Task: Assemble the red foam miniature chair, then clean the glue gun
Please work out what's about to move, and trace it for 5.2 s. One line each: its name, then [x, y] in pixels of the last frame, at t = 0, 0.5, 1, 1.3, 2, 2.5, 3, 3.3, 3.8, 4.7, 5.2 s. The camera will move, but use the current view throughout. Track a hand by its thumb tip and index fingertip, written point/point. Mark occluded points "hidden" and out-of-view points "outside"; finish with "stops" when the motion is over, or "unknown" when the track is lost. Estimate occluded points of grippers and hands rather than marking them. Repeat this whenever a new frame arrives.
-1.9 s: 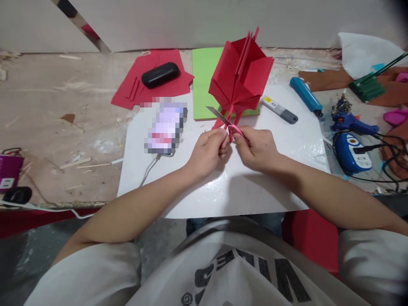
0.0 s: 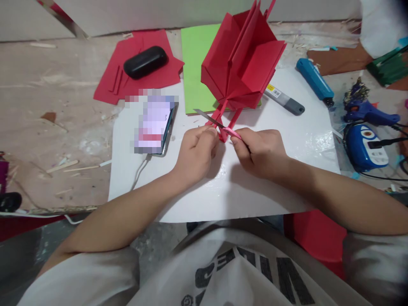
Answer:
red foam miniature model: [241, 63] [241, 66] [244, 65] [241, 62] [241, 62] [246, 66] [245, 65] [249, 66] [245, 64] [241, 63] [241, 63]
pink craft knife: [228, 130] [226, 131] [225, 128] [225, 128] [224, 128] [220, 126] [225, 129] [221, 126] [223, 127] [223, 127] [216, 123]
left hand: [220, 129]/[205, 150] [222, 126]/[204, 151] [221, 126]/[204, 149] [222, 122]/[198, 146] [215, 125]/[195, 142] [222, 126]/[200, 145] [220, 121]/[197, 141] [223, 131]/[202, 145] [217, 126]/[196, 139] [214, 118]/[192, 135] [218, 133]/[199, 142]
right hand: [233, 138]/[233, 142] [232, 138]/[233, 145] [228, 134]/[230, 141] [229, 135]/[232, 143] [225, 135]/[228, 142] [225, 133]/[227, 144] [228, 136]/[230, 144] [224, 133]/[227, 142] [228, 135]/[231, 143] [227, 134]/[230, 140] [225, 134]/[226, 138]

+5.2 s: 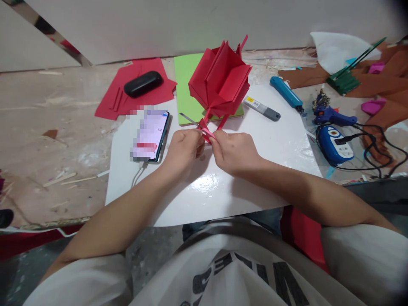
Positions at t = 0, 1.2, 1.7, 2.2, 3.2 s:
pink craft knife: [206, 131] [204, 130] [207, 132] [205, 129] [223, 130]
left hand: [206, 138]/[190, 147] [204, 133]/[188, 143] [204, 133]/[186, 141] [191, 121]/[173, 149] [212, 130]/[210, 136]
right hand: [213, 139]/[216, 144] [215, 140]/[215, 142] [216, 141]/[217, 143] [215, 136]/[215, 138] [224, 135]/[215, 133]

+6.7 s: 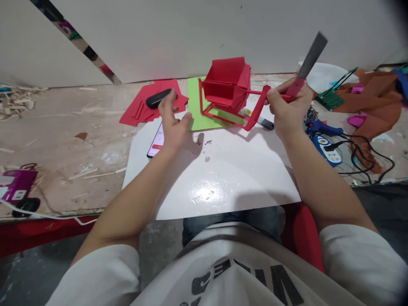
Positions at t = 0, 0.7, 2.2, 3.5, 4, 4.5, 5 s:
red foam miniature model: [228, 89] [208, 100] [217, 95] [230, 105] [228, 103] [228, 104] [225, 103]
pink craft knife: [298, 83] [241, 130] [225, 141] [224, 142] [223, 142] [217, 138] [220, 139]
left hand: [194, 109]/[179, 93] [223, 133]/[221, 143] [215, 137]/[203, 154] [209, 138]/[205, 152] [210, 131]/[205, 150] [211, 133]/[204, 151] [208, 124]/[199, 145]
right hand: [257, 92]/[265, 104] [234, 136]/[233, 126] [225, 143]/[228, 147] [227, 145]/[226, 146] [228, 146]/[225, 147] [221, 141]/[219, 144] [223, 143]/[223, 146]

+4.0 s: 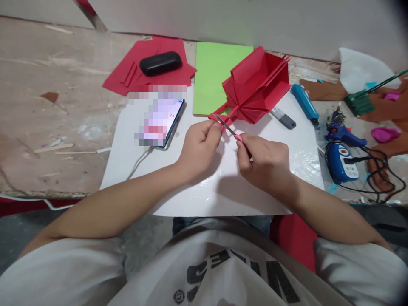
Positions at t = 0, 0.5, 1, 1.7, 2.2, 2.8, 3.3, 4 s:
red foam miniature model: [255, 87] [254, 87] [252, 85] [256, 88] [252, 86] [250, 84] [241, 77] [248, 81]
pink craft knife: [237, 136] [230, 130] [234, 132] [229, 127] [227, 126] [229, 129] [219, 122] [223, 130]
left hand: [223, 120]/[213, 144] [223, 123]/[212, 145] [221, 110]/[208, 136] [224, 116]/[214, 141] [221, 124]/[214, 143] [218, 118]/[211, 137] [216, 119]/[209, 137] [233, 128]/[218, 152]
right hand: [241, 143]/[237, 142] [234, 136]/[229, 137] [238, 139]/[234, 141] [233, 135]/[230, 137] [233, 135]/[229, 137] [235, 137]/[231, 136] [225, 129]/[221, 127] [232, 140]/[227, 137]

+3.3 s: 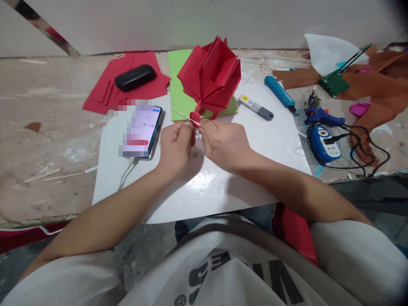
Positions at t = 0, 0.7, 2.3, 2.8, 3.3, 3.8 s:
red foam miniature model: [210, 78] [216, 80] stops
pink craft knife: [196, 124] [203, 131] [204, 143] [194, 157] [196, 160] [196, 150]
left hand: [192, 122]/[188, 140] [206, 128]/[197, 153] [145, 84]/[154, 96] [152, 79]/[154, 95] [106, 76]/[111, 76] unknown
right hand: [202, 130]/[201, 129] [213, 140]/[210, 137] [202, 142]/[198, 148] [194, 156]/[193, 156] [199, 156]/[199, 158] [204, 148]/[202, 149]

